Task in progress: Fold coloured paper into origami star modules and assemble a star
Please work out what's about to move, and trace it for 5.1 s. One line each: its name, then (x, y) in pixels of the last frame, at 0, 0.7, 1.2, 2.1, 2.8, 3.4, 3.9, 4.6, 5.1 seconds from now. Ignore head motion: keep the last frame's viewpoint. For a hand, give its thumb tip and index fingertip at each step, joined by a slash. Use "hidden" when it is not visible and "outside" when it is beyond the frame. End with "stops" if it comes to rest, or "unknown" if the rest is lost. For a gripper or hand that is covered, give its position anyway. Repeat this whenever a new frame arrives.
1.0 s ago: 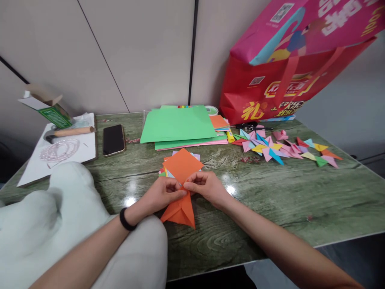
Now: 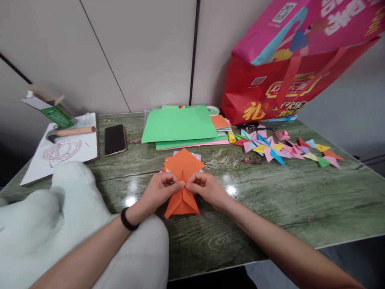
partly folded orange origami paper: (182, 200) (176, 187) (180, 189) (186, 199) (185, 202) (189, 202) (186, 198) (189, 200) (190, 200)
left hand: (185, 183)/(177, 192) (174, 171)/(169, 179) (179, 176)/(171, 182) (189, 184)/(178, 196) (189, 187)/(186, 195) (191, 185)/(184, 196) (186, 182)/(183, 190) (189, 187)/(186, 192) (191, 189)/(185, 193)
right hand: (184, 185)/(189, 188) (189, 187)/(190, 188) (191, 175)/(193, 176) (188, 181)/(187, 171) (189, 178)/(188, 176) (190, 177)/(189, 173) (188, 184)/(191, 173) (187, 186)/(189, 180) (186, 185)/(188, 184)

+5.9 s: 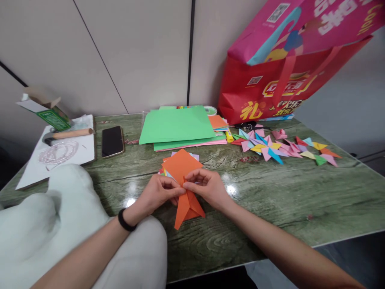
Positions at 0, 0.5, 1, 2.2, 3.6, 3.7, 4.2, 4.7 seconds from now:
left hand: (188, 190)/(183, 196) (190, 194)/(184, 199) (189, 195)/(184, 197) (190, 197)/(186, 199) (190, 199)/(183, 198) stops
right hand: (183, 186)/(187, 180) (184, 186)/(184, 181) (183, 187)/(186, 185) (182, 190)/(196, 191) (182, 190)/(195, 193) (182, 188)/(192, 192) stops

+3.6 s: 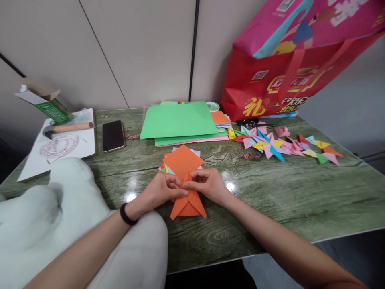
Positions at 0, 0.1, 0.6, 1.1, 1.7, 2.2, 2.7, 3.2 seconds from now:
left hand: (190, 194)/(183, 193) (190, 194)/(183, 192) (190, 194)/(182, 192) (189, 196)/(181, 189) (192, 192)/(178, 199) (193, 193)/(176, 202) (194, 196)/(175, 204) (190, 190)/(175, 199)
right hand: (183, 185)/(196, 189) (183, 183)/(193, 187) (183, 185)/(191, 188) (183, 188)/(193, 190) (184, 182)/(190, 185) (180, 187)/(186, 188) unknown

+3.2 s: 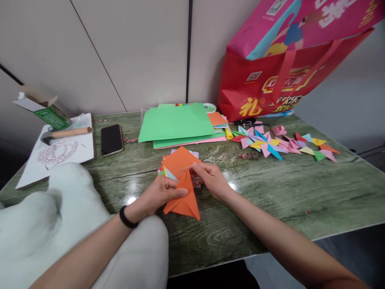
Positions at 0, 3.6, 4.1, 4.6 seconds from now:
partly folded orange origami paper: (185, 198) (178, 174) stops
left hand: (189, 192)/(174, 202) (185, 169)/(168, 175) (183, 171)/(170, 178) (182, 168)/(177, 177)

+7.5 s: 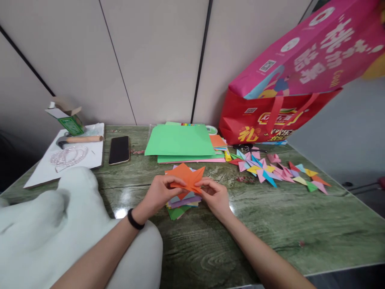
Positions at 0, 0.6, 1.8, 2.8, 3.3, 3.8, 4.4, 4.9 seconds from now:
partly folded orange origami paper: (189, 182) (190, 182) (189, 185) (185, 190) (185, 192) (185, 193) (187, 196) (187, 189)
left hand: (185, 190)/(187, 187) (189, 188)/(187, 176) (196, 194)/(189, 198) (192, 192)/(181, 197) (194, 195)/(189, 193) (192, 187)/(192, 188) (189, 201)/(191, 186) (181, 190)/(188, 183)
right hand: (196, 189)/(196, 187) (195, 187)/(205, 180) (192, 188)/(194, 189) (189, 194)/(195, 189) (192, 193)/(192, 187) (197, 186)/(194, 184) (191, 194)/(190, 190) (192, 188)/(197, 187)

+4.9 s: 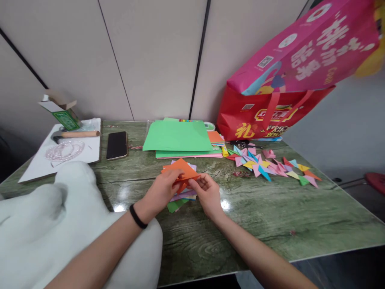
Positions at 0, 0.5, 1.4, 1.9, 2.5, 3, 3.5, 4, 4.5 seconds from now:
partly folded orange origami paper: (185, 182) (185, 180) (183, 185) (184, 192) (182, 198) (184, 192) (186, 195) (185, 190) (184, 190)
left hand: (179, 183)/(186, 177) (179, 181)/(185, 181) (186, 189)/(182, 191) (188, 187)/(178, 191) (189, 191)/(173, 192) (185, 177)/(181, 191) (187, 184)/(186, 184) (188, 183)/(183, 182) (184, 184)/(182, 191)
right hand: (190, 181)/(194, 181) (191, 180)/(193, 178) (190, 182)/(192, 179) (190, 183)/(196, 183) (187, 188)/(187, 179) (188, 190)/(188, 172) (187, 196)/(186, 174) (187, 191)/(186, 180) (188, 187)/(183, 181)

